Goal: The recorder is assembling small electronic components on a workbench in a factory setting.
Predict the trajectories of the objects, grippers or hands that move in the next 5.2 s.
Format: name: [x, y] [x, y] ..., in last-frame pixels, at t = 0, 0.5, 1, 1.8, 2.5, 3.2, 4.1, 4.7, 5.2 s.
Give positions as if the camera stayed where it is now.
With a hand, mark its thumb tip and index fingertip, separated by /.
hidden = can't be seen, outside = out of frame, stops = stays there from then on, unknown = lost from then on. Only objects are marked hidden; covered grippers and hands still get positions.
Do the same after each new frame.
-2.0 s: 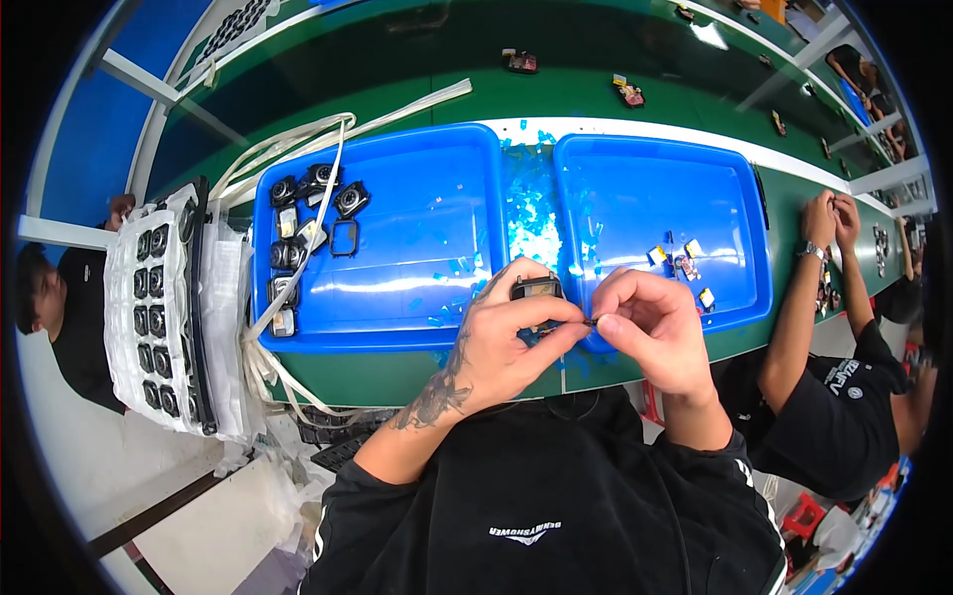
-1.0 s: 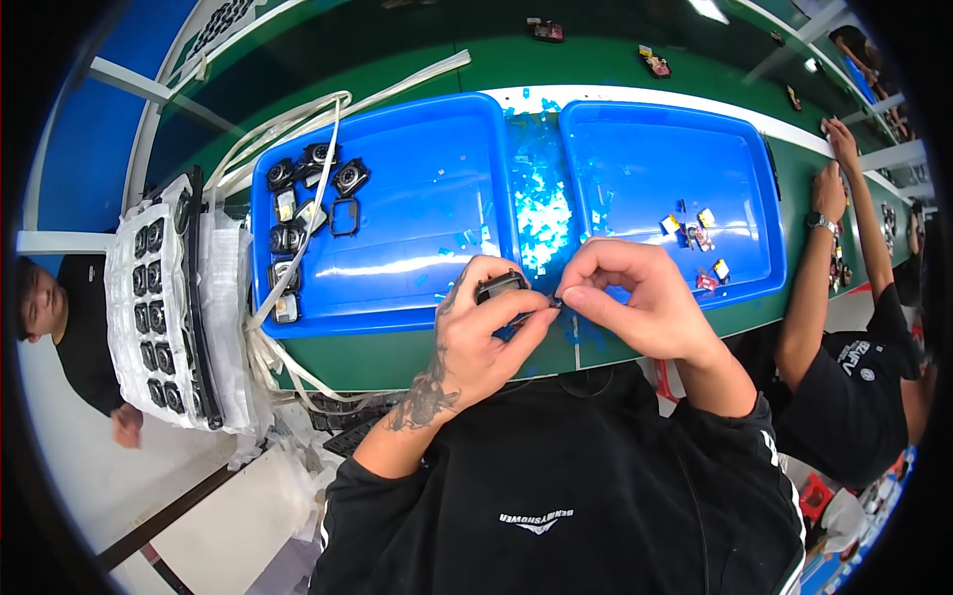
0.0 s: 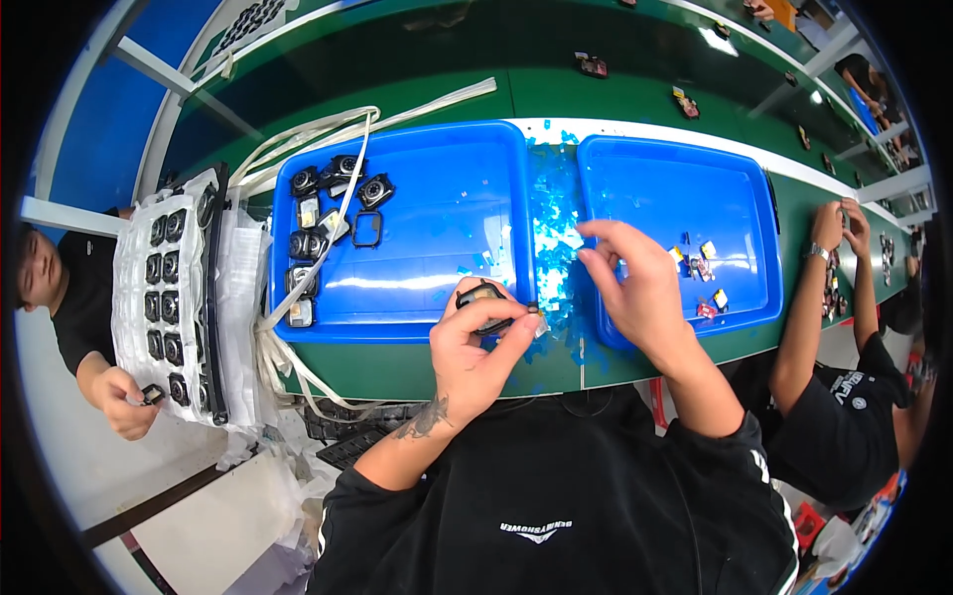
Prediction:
black mini camera housing: [481, 300] [491, 298] [508, 291] [535, 270] [543, 290] [531, 260] [534, 305] [547, 290] [545, 293]
red circuit board with battery: [535, 315] [543, 307] [563, 291] [532, 322] [546, 341] [538, 297] [551, 340] [570, 311] [560, 313]
left hand: [531, 321]/[524, 314] [544, 320]/[537, 313] [525, 308]/[525, 253] [530, 298]/[533, 250] [528, 315]/[535, 269] [512, 274]/[519, 233] [534, 338]/[551, 306] [556, 319]/[563, 304] [553, 328]/[564, 293]
right hand: [587, 261]/[588, 235] [583, 269]/[592, 260] [590, 286]/[581, 268] [547, 293]/[554, 283] [559, 308]/[570, 304] [548, 328]/[554, 308] [578, 336]/[579, 326] [584, 307]/[587, 299] [576, 311]/[588, 293]

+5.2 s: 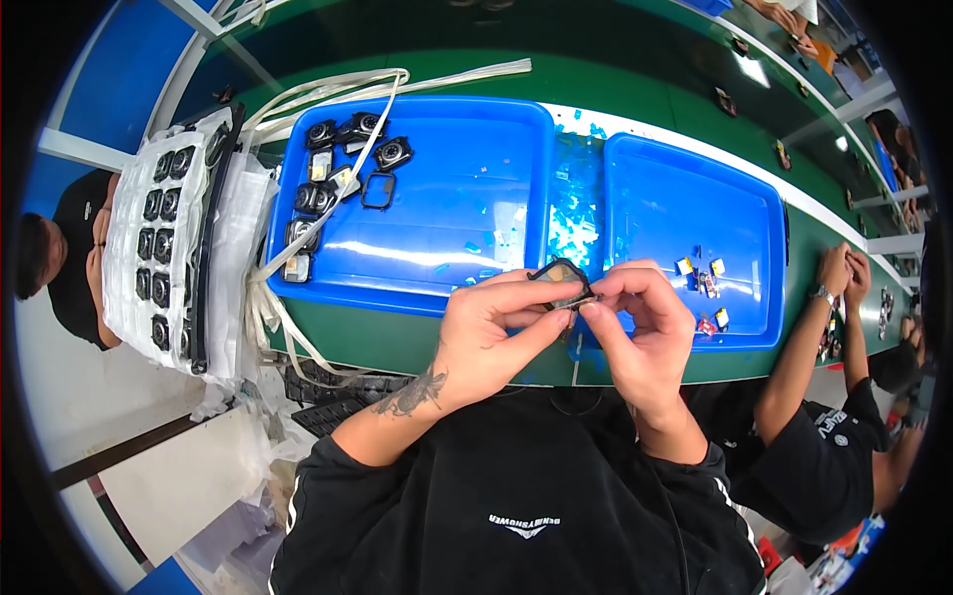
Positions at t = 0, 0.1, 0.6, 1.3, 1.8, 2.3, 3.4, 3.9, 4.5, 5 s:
black mini camera housing: [560, 280] [561, 279] [551, 282] [628, 84] [702, 94] stops
red circuit board with battery: [573, 302] [570, 305] [553, 296] [625, 90] [704, 98] stops
black mini camera housing: [301, 237] [301, 237] [301, 237] [303, 238] [306, 237] [578, 254] [561, 282] [509, 263] [539, 253] [548, 252]
red circuit board with battery: [692, 277] [692, 277] [692, 277] [692, 277] [692, 277] [680, 266] [604, 328] [559, 281] [555, 279] [562, 309]
left hand: [556, 319]/[573, 285] [560, 316]/[574, 277] [555, 309]/[566, 253] [313, 264]/[296, 244] [295, 235]/[297, 202] [561, 288]/[578, 273] [582, 327]/[591, 312] [553, 292]/[553, 280] [543, 282]/[540, 221] [538, 279]/[546, 240]
right hand: [582, 305]/[598, 288] [583, 304]/[600, 292] [576, 293]/[602, 244] [619, 93]/[635, 82] [721, 240]/[724, 233] [687, 270]/[697, 258] [613, 322]/[613, 328] [597, 273]/[594, 252] [569, 275]/[562, 252] [557, 277]/[561, 265]

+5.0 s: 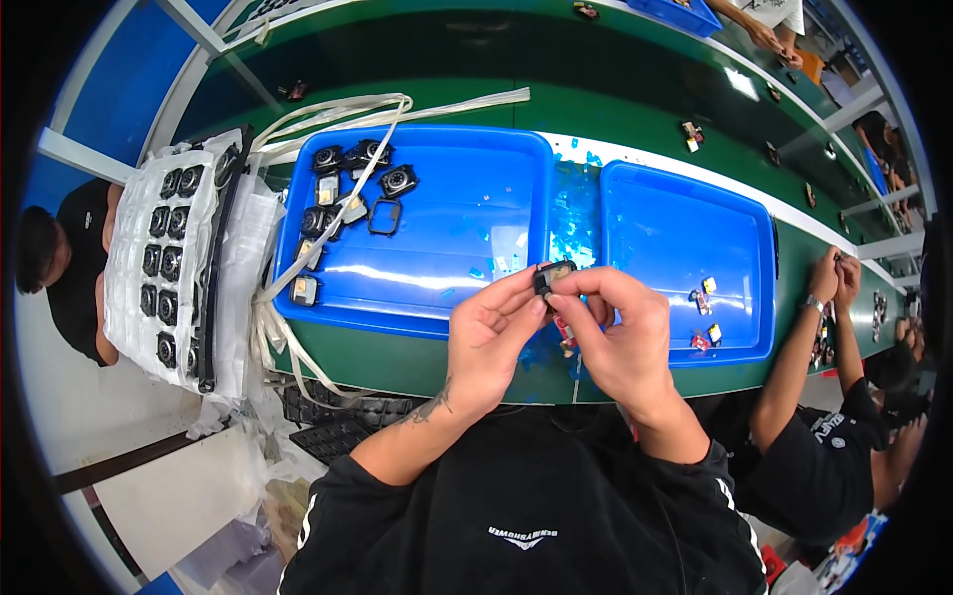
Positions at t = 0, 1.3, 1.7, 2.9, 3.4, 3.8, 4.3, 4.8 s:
black mini camera housing: [554, 278] [553, 289] [548, 283] [560, 296] [529, 277] [625, 112] [674, 121] [674, 121]
red circuit board with battery: [564, 330] [555, 336] [563, 325] [562, 323] [534, 297] [622, 116] [675, 123] [675, 123]
black mini camera housing: [305, 290] [305, 290] [305, 290] [305, 290] [305, 290] [315, 291] [325, 292] [528, 279]
red circuit board with battery: [701, 300] [701, 300] [701, 300] [701, 300] [701, 300] [701, 300] [701, 300] [681, 311]
left hand: [541, 302]/[548, 265] [534, 316]/[534, 279] [531, 321]/[537, 269] [548, 322]/[547, 274] [515, 302]/[506, 253] [307, 293]/[298, 272] [312, 290]/[305, 275] [530, 290]/[526, 238]
right hand: [559, 300]/[563, 288] [554, 311]/[586, 297] [580, 328]/[584, 316] [568, 312]/[589, 292] [579, 266]/[582, 215] [622, 118]/[641, 94] [720, 279]/[721, 269] [693, 288]/[696, 288]

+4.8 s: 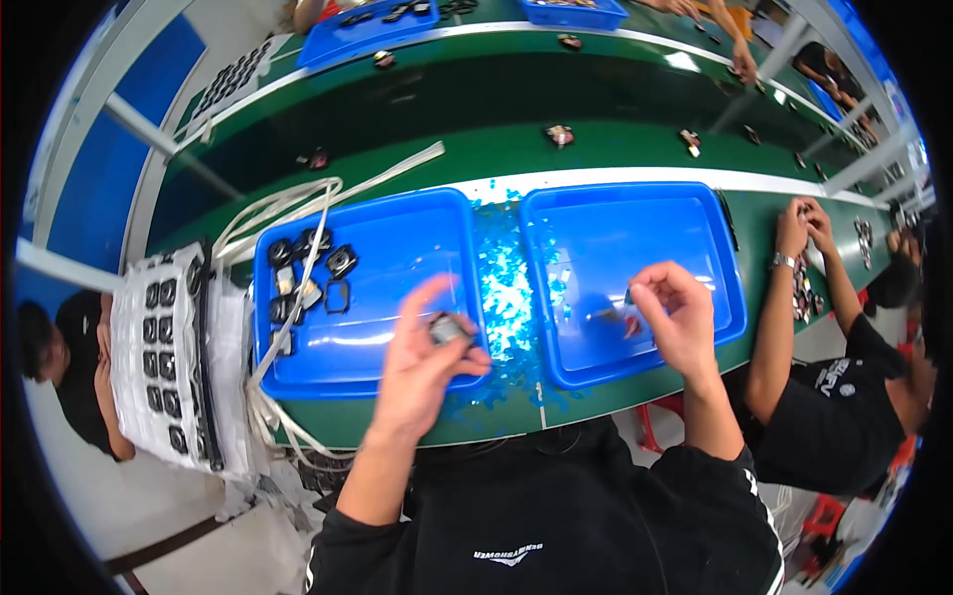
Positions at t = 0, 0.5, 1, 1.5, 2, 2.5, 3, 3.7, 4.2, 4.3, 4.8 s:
black mini camera housing: [450, 332] [506, 331] [413, 327] [438, 321] [417, 322] [491, 289] [447, 321] [452, 332] [439, 318] [442, 330] [423, 320]
red circuit board with battery: [625, 315] [554, 327] [471, 338] [533, 313] [511, 328] [488, 342] [465, 356] [476, 375] [464, 345] [479, 348] [445, 359]
left hand: [459, 340]/[447, 292] [535, 330]/[530, 330] [454, 329]/[465, 337] [454, 329]/[441, 287] [441, 320]/[428, 293] [496, 283]/[491, 278] [449, 347]/[441, 311] [456, 360]/[447, 327] [433, 338]/[423, 310] [438, 347]/[424, 315] [424, 344]/[427, 329]
right hand: [631, 290]/[634, 289] [548, 305]/[548, 305] [519, 305]/[507, 292] [531, 325]/[536, 309] [506, 337]/[511, 330] [529, 294]/[525, 285] [474, 332]/[477, 324] [468, 346]/[472, 343] [474, 362]/[465, 337] [487, 345]/[482, 325] [485, 349]/[482, 320]

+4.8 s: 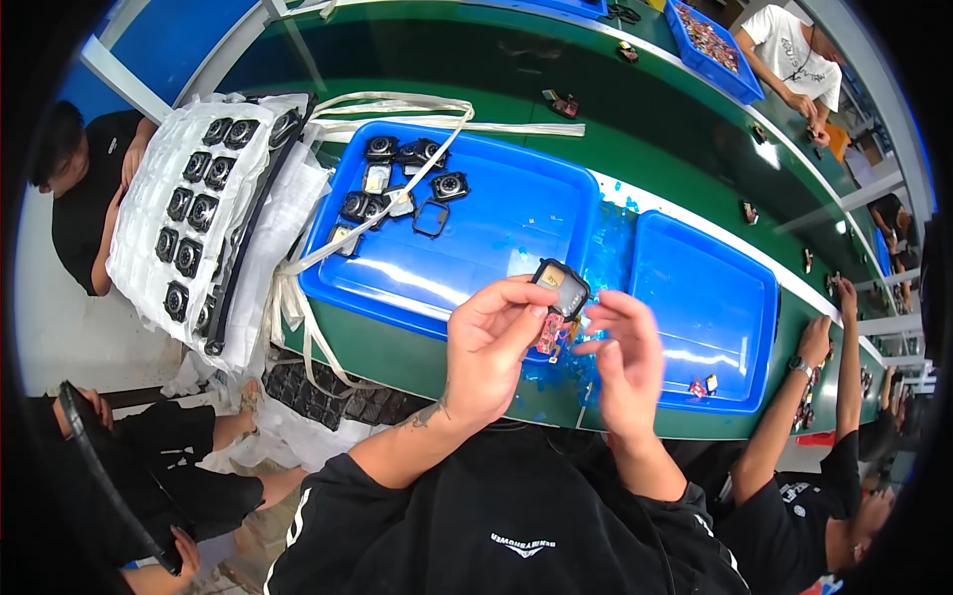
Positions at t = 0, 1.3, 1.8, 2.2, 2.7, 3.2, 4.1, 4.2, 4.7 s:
black mini camera housing: [560, 289] [549, 353] [551, 357] [564, 329] [568, 325] [563, 316] [706, 189] stops
red circuit board with battery: [551, 333] [573, 377] [569, 370] [560, 346] [555, 333] [549, 323] [708, 193] stops
left hand: [537, 311]/[549, 297] [551, 372]/[562, 361] [556, 384]/[552, 370] [554, 364]/[566, 325] [563, 354]/[562, 292] [557, 342]/[541, 280] [453, 257]/[475, 226] [446, 221]/[450, 188] [473, 181]/[470, 175]
right hand: [592, 338]/[593, 311] [583, 375]/[591, 369] [581, 385]/[596, 375] [578, 350]/[595, 339] [580, 342]/[599, 342] [563, 332]/[577, 300] [727, 207]/[727, 199] [752, 266]/[754, 264] [710, 373]/[710, 358]

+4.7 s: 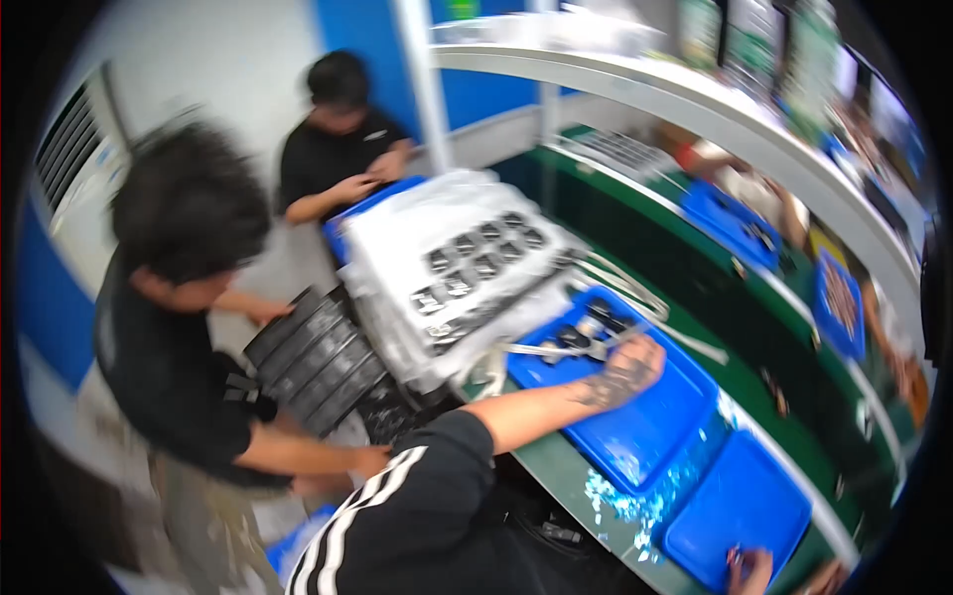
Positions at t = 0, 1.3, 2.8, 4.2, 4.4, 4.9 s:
black mini camera housing: hidden [592, 550] [700, 423] [670, 403] [700, 448] [697, 443]
red circuit board with battery: [734, 559] [742, 543] hidden hidden [718, 478] hidden
left hand: [641, 356]/[641, 351] [587, 544]/[606, 544] [711, 434]/[707, 438] [665, 425]/[679, 389] [682, 461]/[700, 432] [676, 460]/[699, 434]
right hand: [732, 567]/[737, 556] [727, 553]/[738, 547] [713, 486]/[715, 476] [668, 436]/[670, 427] [699, 466]/[707, 457] [693, 455]/[697, 451]

